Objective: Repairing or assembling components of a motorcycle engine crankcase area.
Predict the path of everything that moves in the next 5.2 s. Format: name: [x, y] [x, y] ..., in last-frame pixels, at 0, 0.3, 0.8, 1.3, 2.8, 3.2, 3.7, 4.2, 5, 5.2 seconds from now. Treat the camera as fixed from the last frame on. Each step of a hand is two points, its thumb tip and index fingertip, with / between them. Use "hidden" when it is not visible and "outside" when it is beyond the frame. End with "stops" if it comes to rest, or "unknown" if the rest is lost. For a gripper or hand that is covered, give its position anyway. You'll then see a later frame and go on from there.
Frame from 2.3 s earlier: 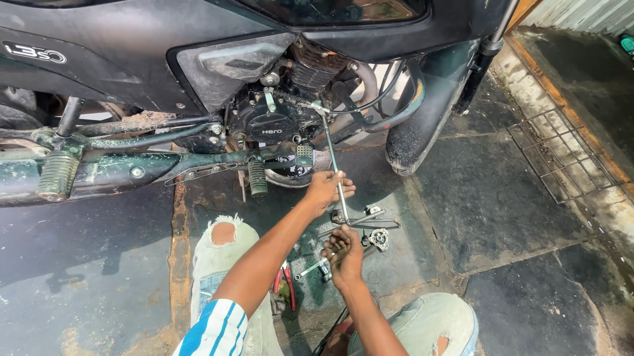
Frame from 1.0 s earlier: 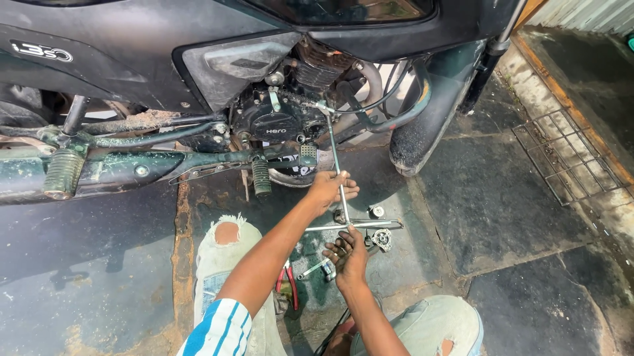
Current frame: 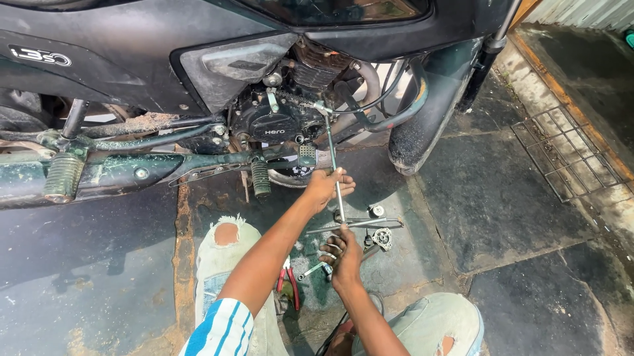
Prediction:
T-handle socket wrench: [335, 173] [335, 171] [320, 233] [309, 294] stops
clutch cable with metal bracket: [332, 112] [332, 112] [332, 112] [332, 112] [324, 106] stops
left hand: [340, 169]/[346, 175] [340, 169]/[345, 175] [326, 234]/[326, 240] [305, 285]/[307, 279] [313, 112]/[312, 101] [310, 115]/[310, 102] [317, 117]/[319, 103] [304, 114]/[316, 105] [310, 105]/[305, 100] [313, 110]/[311, 110]
right hand: [336, 231]/[336, 231] [338, 230]/[344, 219] [354, 230]/[354, 227] [337, 213]/[339, 210] [319, 119]/[323, 121] [311, 140]/[308, 139] [303, 125]/[304, 127] [297, 120]/[297, 126] [311, 128]/[306, 130] [317, 109]/[318, 115]

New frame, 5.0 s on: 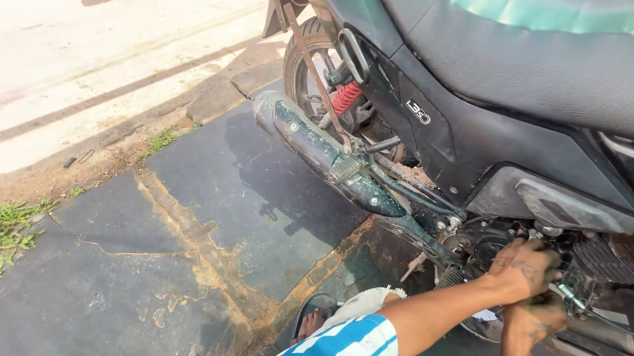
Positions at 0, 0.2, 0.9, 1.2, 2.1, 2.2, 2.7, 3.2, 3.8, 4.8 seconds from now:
clutch cable with metal bracket: [570, 295] [563, 293] [551, 285] [554, 294] [600, 309] [600, 309] [600, 309] [601, 311] [589, 300] [601, 329]
left hand: [557, 282]/[554, 272] [550, 283]/[546, 281] [525, 279]/[519, 263] [521, 280]/[513, 267] [517, 247]/[522, 229] [516, 241]/[522, 225] [520, 231]/[525, 224] [529, 231]/[524, 228] [523, 231]/[522, 232] [532, 238]/[523, 232]
right hand: [530, 297]/[520, 292] [562, 293]/[556, 297] outside outside [538, 327]/[548, 324] [542, 286]/[554, 277] [537, 244]/[540, 233] [538, 247]/[543, 240] [534, 239]/[536, 234] [532, 261]/[536, 260]

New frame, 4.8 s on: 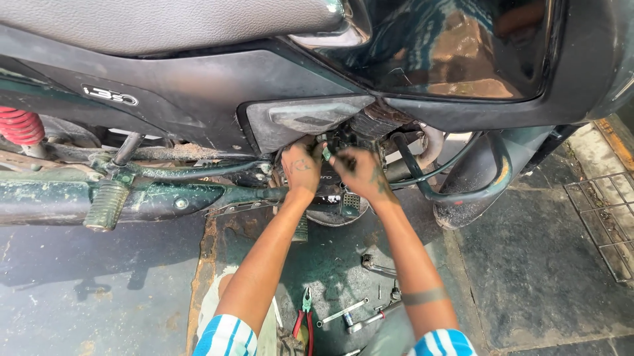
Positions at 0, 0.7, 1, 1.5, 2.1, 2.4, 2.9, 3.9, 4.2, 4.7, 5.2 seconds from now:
clutch cable with metal bracket: [390, 184] [416, 223] [413, 220] [411, 192] [375, 178] [381, 191] [377, 181] [438, 152] [444, 160] [445, 176] [417, 206]
left hand: [324, 143]/[317, 141] [330, 158]/[315, 137] [333, 163]/[318, 140] [379, 207]/[381, 195] [366, 183]/[366, 168] [369, 194]/[370, 173] [370, 183]/[372, 175] [428, 148]/[429, 150] [434, 155]/[434, 158] [445, 170]/[435, 161] [420, 169]/[413, 158]
right hand: [334, 162]/[336, 158] [358, 241]/[366, 229] [349, 230]/[360, 220] [374, 165]/[384, 163] [392, 193]/[385, 176] [399, 194]/[395, 183] [500, 176]/[480, 172] [465, 181]/[473, 162] [469, 172]/[468, 156] [446, 186]/[454, 186] [414, 213]/[415, 206]

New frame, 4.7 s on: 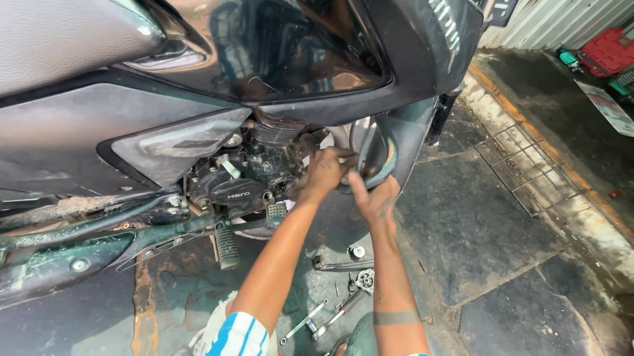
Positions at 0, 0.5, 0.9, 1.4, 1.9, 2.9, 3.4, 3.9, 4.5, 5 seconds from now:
clutch cable with metal bracket: [353, 163] [338, 197] [360, 190] [342, 174] [360, 173] [355, 142] [352, 149] [363, 152] [376, 151] [355, 137]
left hand: [356, 157]/[347, 149] [325, 162]/[318, 153] [270, 211]/[260, 203] [246, 270]/[240, 240] [254, 263]/[252, 233] [256, 263]/[253, 234] [260, 261]/[260, 233] [260, 261]/[261, 233] [278, 257]/[280, 228] [284, 261]/[284, 231]
right hand: [354, 173]/[364, 170] [339, 204]/[340, 197] [358, 189]/[358, 184] [351, 163]/[360, 164] [356, 178]/[362, 164] [351, 140]/[347, 135] [354, 145]/[349, 143] [377, 151]/[372, 152] [386, 152]/[377, 150] [363, 134]/[358, 131]

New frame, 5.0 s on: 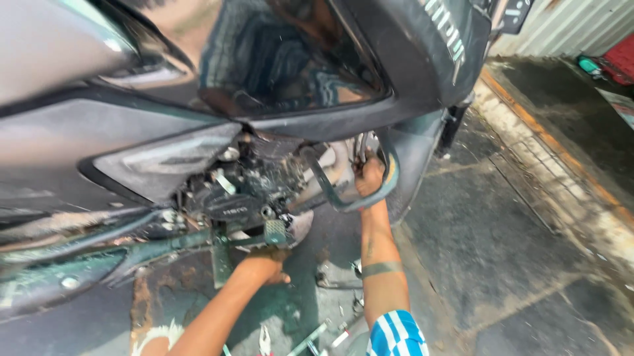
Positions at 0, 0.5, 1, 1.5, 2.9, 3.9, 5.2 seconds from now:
T-handle socket wrench: outside outside outside outside hidden outside [168, 348]
clutch cable with metal bracket: [362, 155] [370, 163] hidden hidden [337, 195] stops
left hand: [287, 283]/[289, 251] [271, 286]/[273, 252] [271, 285]/[270, 254] [269, 308]/[271, 273] [266, 208]/[257, 190] [272, 336]/[265, 303] [306, 306]/[292, 280]
right hand: [370, 152]/[365, 149] [376, 153]/[366, 158] [336, 259]/[331, 262] outside [331, 287]/[271, 272] [276, 270]/[258, 270] [273, 271]/[271, 261]

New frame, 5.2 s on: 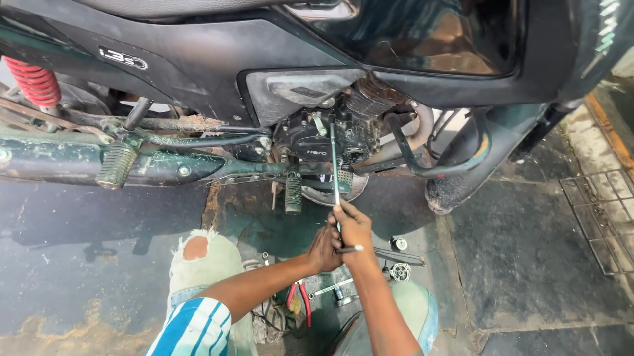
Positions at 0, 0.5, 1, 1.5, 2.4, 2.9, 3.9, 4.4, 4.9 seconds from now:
T-handle socket wrench: [336, 186] [333, 197] [310, 195] [303, 189] [304, 190] [301, 197] [289, 196] [285, 192] [298, 198]
left hand: [349, 250]/[343, 224] [366, 259]/[367, 238] [316, 270]/[313, 212] [304, 262]/[303, 192] [289, 253]/[303, 195] [310, 256]/[297, 217] [288, 262]/[286, 195] [281, 256]/[276, 197] [309, 255]/[307, 233]
right hand: [334, 209]/[332, 201] [331, 212]/[339, 197] [316, 208]/[309, 199] [312, 203]/[297, 192] [308, 207]/[293, 194] [296, 215]/[294, 203] [295, 208]/[285, 197] [287, 210]/[278, 197] [292, 224]/[304, 207]

